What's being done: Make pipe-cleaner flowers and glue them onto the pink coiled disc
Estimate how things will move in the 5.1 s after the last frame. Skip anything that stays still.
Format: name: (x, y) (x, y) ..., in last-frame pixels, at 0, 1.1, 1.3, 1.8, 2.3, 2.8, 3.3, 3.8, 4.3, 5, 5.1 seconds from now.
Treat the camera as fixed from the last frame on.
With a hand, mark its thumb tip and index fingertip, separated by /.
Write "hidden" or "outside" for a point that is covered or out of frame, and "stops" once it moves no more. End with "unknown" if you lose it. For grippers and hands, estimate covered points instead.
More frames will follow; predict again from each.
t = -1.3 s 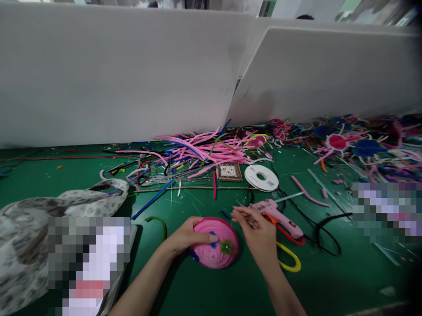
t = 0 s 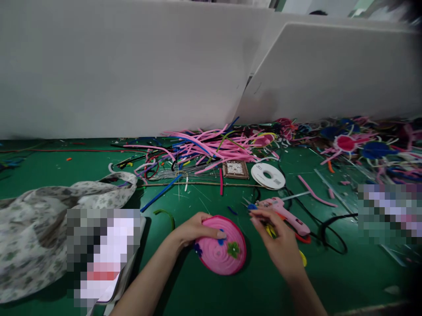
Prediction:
pink coiled disc with flowers: (222, 245) (222, 243) (221, 241) (219, 222) (224, 234) (199, 241) (200, 236) stops
left hand: (226, 238)/(223, 235) (225, 231)/(223, 230) (224, 229)/(223, 228) (213, 204)/(211, 207) (215, 220)/(214, 219) (188, 233)/(179, 220) (249, 275)/(245, 241) (233, 247)/(233, 233) (205, 221)/(201, 209) (228, 256)/(224, 251) (231, 262)/(227, 260)
right hand: (255, 217)/(252, 215) (243, 218)/(242, 222) (258, 216)/(256, 219) (296, 229)/(288, 229) (246, 239)/(241, 226) (287, 242)/(286, 238) (273, 251)/(262, 241) (273, 249)/(247, 235) (272, 247)/(246, 238) (264, 242)/(238, 238) (263, 243)/(238, 239)

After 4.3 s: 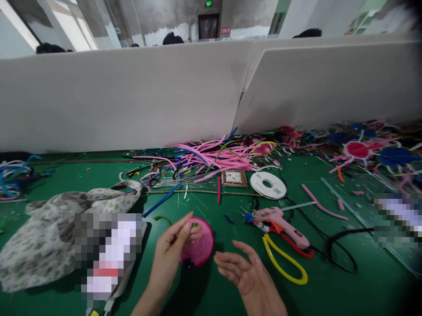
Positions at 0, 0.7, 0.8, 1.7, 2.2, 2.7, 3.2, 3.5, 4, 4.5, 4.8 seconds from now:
left hand: (194, 225)/(193, 215) (215, 261)/(212, 256) (218, 267)/(215, 265) (230, 275)/(235, 277) (225, 262)/(230, 272) (246, 254)/(249, 250) (242, 255)/(244, 259) (234, 254)/(241, 258) (234, 254)/(239, 259) (240, 254)/(239, 243) (239, 256)/(238, 251)
right hand: (255, 253)/(233, 244) (249, 249)/(228, 245) (249, 250)/(229, 247) (266, 260)/(249, 254) (263, 256)/(249, 250) (277, 248)/(262, 243) (264, 244)/(254, 242) (261, 245)/(252, 242) (269, 246)/(262, 246) (270, 247)/(262, 247) (262, 250)/(255, 251)

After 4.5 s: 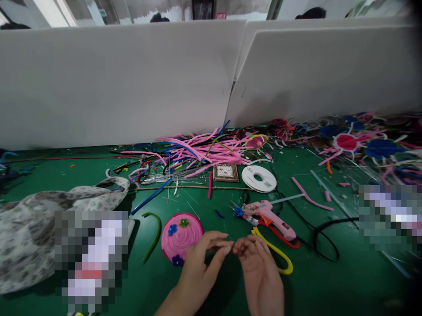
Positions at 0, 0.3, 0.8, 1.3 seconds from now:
left hand: (226, 249)/(226, 237) (226, 251)/(225, 245) (213, 234)/(211, 233) (220, 242)/(219, 232)
right hand: (256, 240)/(249, 241) (248, 244)/(242, 245) (236, 250)/(232, 245) (234, 256)/(225, 255)

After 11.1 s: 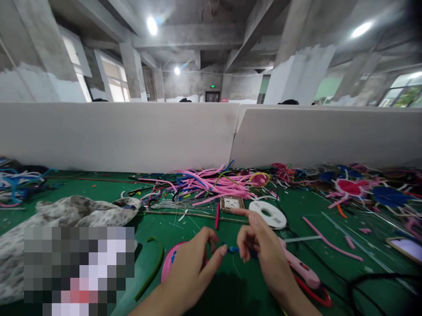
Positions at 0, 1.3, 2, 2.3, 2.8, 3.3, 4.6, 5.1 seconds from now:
pink coiled disc with flowers: (173, 263) (173, 263) (191, 261) (189, 265) (195, 235) stops
long blue pipe cleaner: (243, 251) (243, 241) (273, 234) (266, 231) (260, 233) (249, 257) (260, 255) (261, 262)
left hand: (221, 247)/(219, 252) (204, 242)/(206, 256) (200, 261)/(195, 248) (191, 275)/(195, 251) (214, 245)/(212, 244) (205, 235)/(205, 253) (206, 246)/(213, 246) (198, 240)/(205, 241)

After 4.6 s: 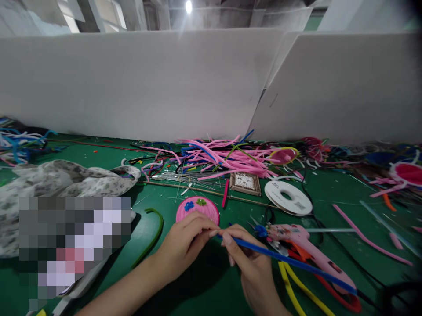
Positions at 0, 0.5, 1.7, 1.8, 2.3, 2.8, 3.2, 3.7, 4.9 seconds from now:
long blue pipe cleaner: (288, 260) (287, 265) (289, 272) (290, 276) (252, 278) (285, 274) (285, 264) (285, 261) (281, 273)
left hand: (211, 232)/(220, 233) (202, 223)/(210, 223) (215, 226)/(206, 249) (214, 224)/(202, 250) (201, 209)/(203, 226) (219, 229)/(219, 246) (228, 242)/(224, 266) (227, 244)/(224, 266) (220, 231)/(222, 250)
right hand: (223, 235)/(219, 238) (219, 232)/(213, 226) (216, 238)/(208, 235) (215, 239)/(208, 236) (217, 244)/(207, 229) (235, 238)/(228, 244) (229, 241)/(225, 247) (230, 242)/(225, 248) (231, 240)/(223, 232)

